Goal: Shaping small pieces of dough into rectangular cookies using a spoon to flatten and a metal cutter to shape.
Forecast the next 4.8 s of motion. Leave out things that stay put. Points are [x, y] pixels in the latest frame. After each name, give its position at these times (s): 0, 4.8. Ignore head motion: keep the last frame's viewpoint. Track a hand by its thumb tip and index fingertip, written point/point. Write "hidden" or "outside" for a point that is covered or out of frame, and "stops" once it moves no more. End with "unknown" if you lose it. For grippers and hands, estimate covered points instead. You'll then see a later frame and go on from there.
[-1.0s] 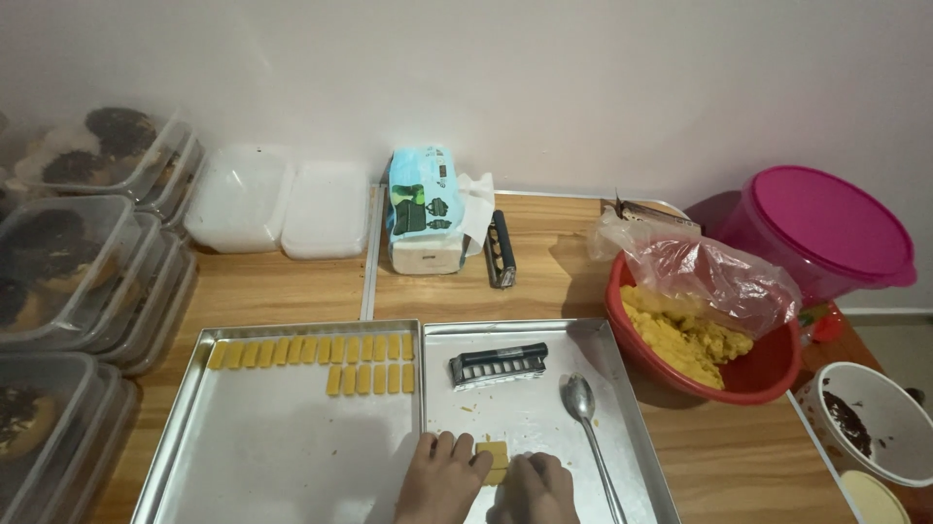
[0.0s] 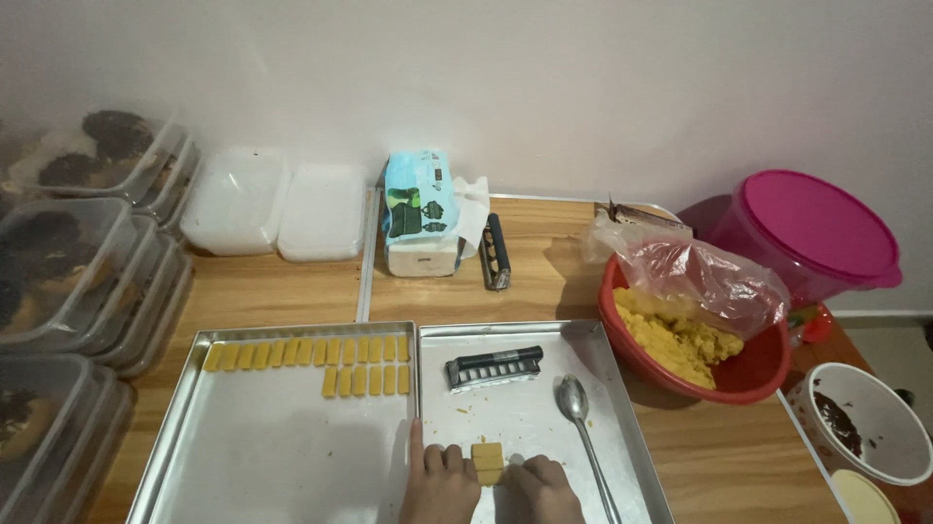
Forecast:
metal spoon: [588, 444] [584, 423]
right hand: [504, 489]/[503, 478] [586, 429]/[597, 440]

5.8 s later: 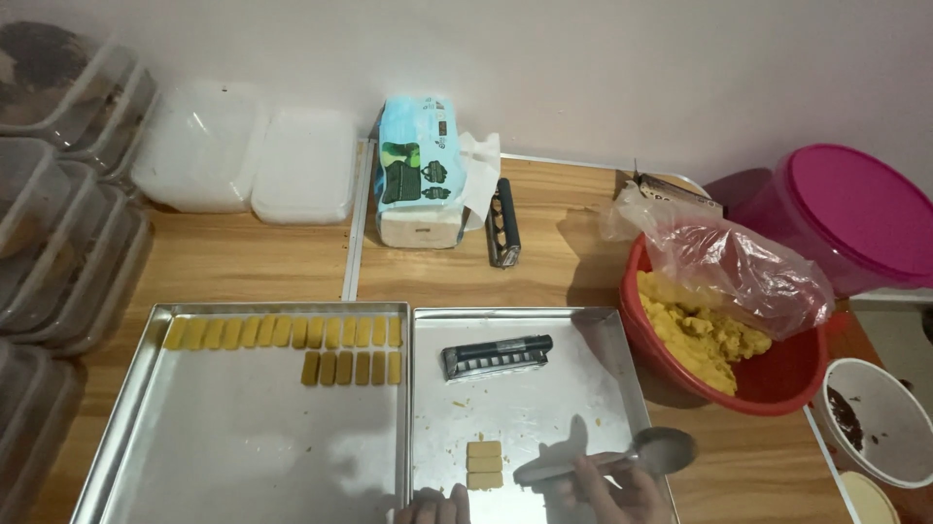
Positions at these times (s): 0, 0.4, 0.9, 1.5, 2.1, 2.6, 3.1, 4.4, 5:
metal spoon: [605, 463] [594, 465] [584, 462] [587, 466] [578, 466] [581, 470] [579, 469] [561, 471] [562, 472]
rectangular yellow dough piece: [484, 480] [484, 480] [484, 480] [484, 480] [484, 480] [484, 480] [484, 480] [474, 482] [451, 479]
left hand: [460, 500]/[459, 484] [458, 485]/[456, 488] [431, 489]/[460, 488] [446, 492]/[456, 488] [453, 498]/[454, 490] [460, 508]/[455, 489] [457, 508]/[453, 491] [423, 493]/[446, 513] [425, 478]/[429, 472]
right hand: [576, 475]/[585, 473] [564, 455]/[563, 461] [561, 456]/[555, 458] [561, 455]/[567, 465] [571, 459]/[566, 477] [553, 473]/[549, 475] [559, 469]/[569, 474] [528, 468]/[518, 472] [543, 472]/[536, 467]

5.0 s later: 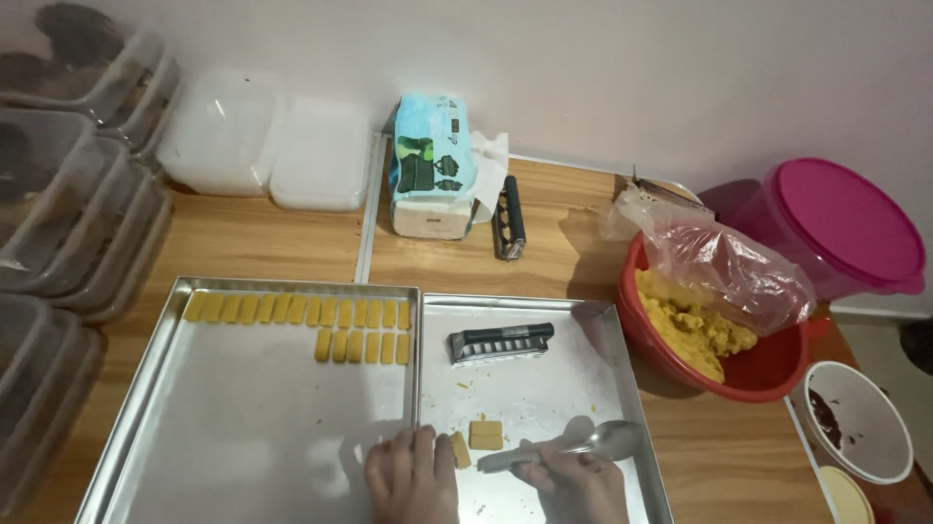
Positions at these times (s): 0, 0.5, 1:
metal spoon: [563, 451] [625, 468] [636, 474]
left hand: [438, 446]/[442, 440] [449, 442]/[448, 437] [463, 462]/[465, 434]
right hand: [545, 450]/[538, 446] [593, 466]/[623, 466] [611, 462]/[620, 463]

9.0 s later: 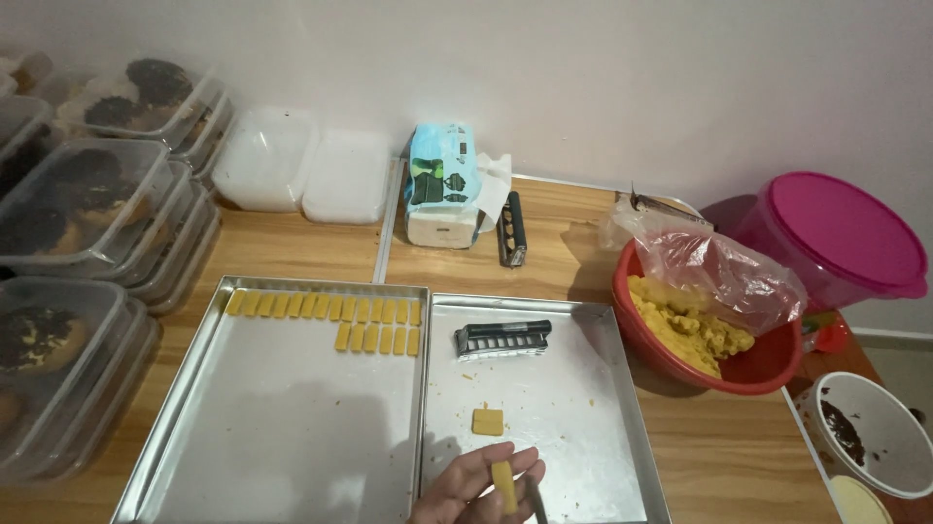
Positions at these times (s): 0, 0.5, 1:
left hand: [499, 496]/[514, 459] [507, 515]/[511, 467] [504, 498]/[516, 464]

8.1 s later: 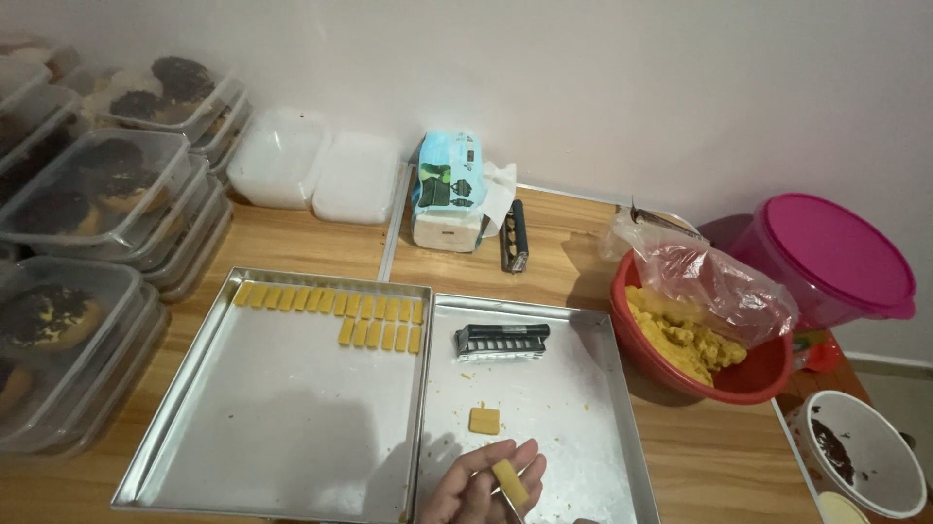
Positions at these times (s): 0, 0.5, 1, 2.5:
rectangular yellow dough piece: [510, 482] [502, 477] [504, 486] [507, 505]
left hand: [481, 482]/[511, 452] [489, 474]/[509, 447] [491, 477]/[519, 455] [511, 496]/[516, 454]

